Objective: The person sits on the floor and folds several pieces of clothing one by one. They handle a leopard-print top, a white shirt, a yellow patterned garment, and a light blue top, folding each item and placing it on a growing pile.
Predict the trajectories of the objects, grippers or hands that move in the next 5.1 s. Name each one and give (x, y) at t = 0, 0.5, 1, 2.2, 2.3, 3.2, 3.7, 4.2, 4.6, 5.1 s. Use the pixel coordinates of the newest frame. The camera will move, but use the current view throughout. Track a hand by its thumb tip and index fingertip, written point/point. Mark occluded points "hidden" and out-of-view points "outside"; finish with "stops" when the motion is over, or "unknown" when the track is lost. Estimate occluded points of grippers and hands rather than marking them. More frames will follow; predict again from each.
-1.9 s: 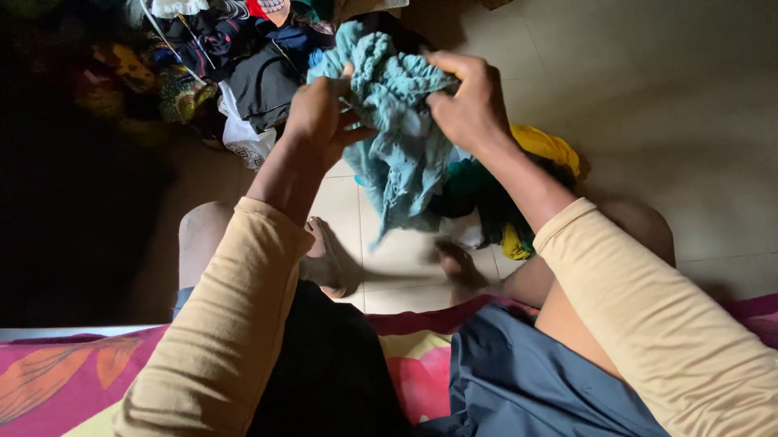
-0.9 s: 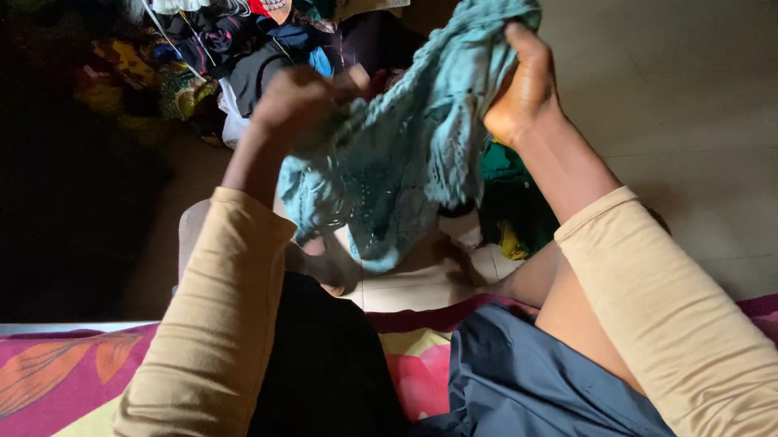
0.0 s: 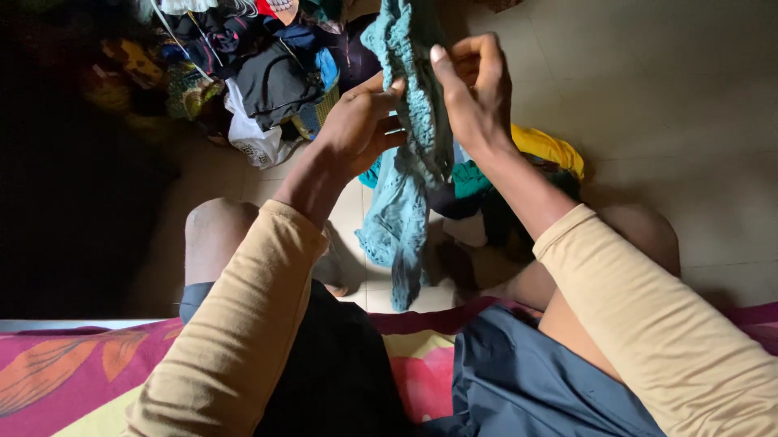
light blue top: (407, 152) (401, 122) (396, 108) (409, 111) (410, 111) (394, 185) (424, 153) (427, 156) (411, 140) (413, 185)
left hand: (407, 83)/(410, 91) (360, 91)/(368, 69) (247, 55)/(246, 38) (283, 30)/(301, 44) (279, 22)/(302, 29) (383, 143)/(382, 129) (317, 111)/(318, 112) (348, 85)/(307, 105) (351, 62)/(331, 83) (414, 94)/(420, 98)
right hand: (439, 54)/(453, 63) (478, 65)/(474, 68) (547, 32)/(542, 16) (567, 27)/(567, 28) (565, 24)/(556, 12) (446, 100)/(425, 92) (551, 49)/(557, 36) (506, 94)/(514, 51) (524, 69)/(515, 64) (432, 85)/(427, 88)

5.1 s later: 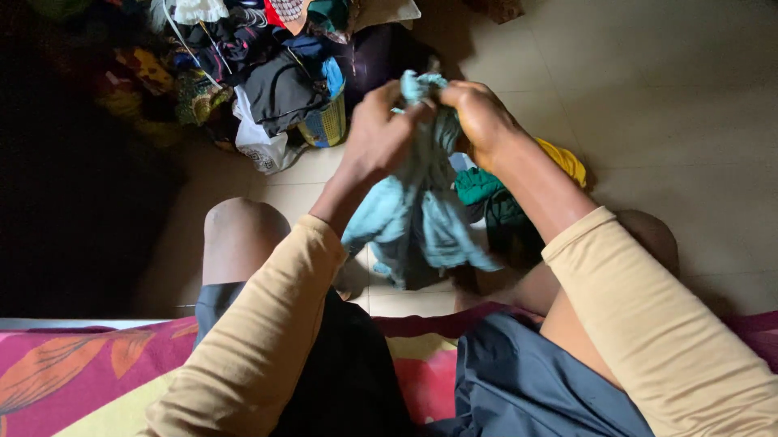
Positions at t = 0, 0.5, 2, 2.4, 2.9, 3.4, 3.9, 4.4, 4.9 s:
light blue top: (416, 188) (415, 171) (419, 166) (430, 169) (404, 155) (412, 160) (436, 158) (418, 151) (397, 153)
left hand: (418, 100)/(424, 104) (413, 134)/(408, 111) (439, 115)/(417, 68) (429, 88)/(402, 79) (390, 83)/(350, 89) (425, 102)/(386, 18) (426, 142)/(417, 81) (415, 81)/(412, 56) (386, 74)/(392, 88)
right hand: (435, 92)/(431, 94) (455, 112)/(446, 103) (450, 78)/(441, 64) (437, 59)/(442, 42) (407, 148)/(421, 36) (425, 118)/(430, 93) (440, 87)/(436, 98) (455, 55)/(469, 91) (405, 134)/(421, 31)

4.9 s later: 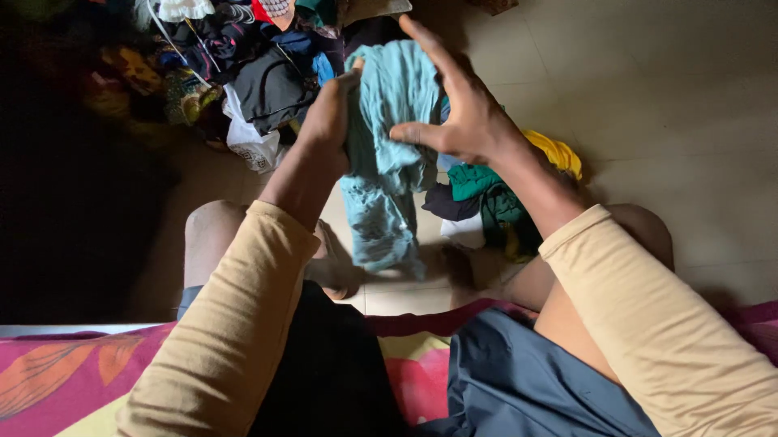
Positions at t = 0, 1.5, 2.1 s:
light blue top: (387, 152) (389, 157) (437, 106)
left hand: (372, 71)/(380, 85) (403, 64)/(359, 89) (344, 85)/(352, 95)
right hand: (392, 133)/(406, 26) (397, 129)/(404, 54) (471, 46)/(477, 49)

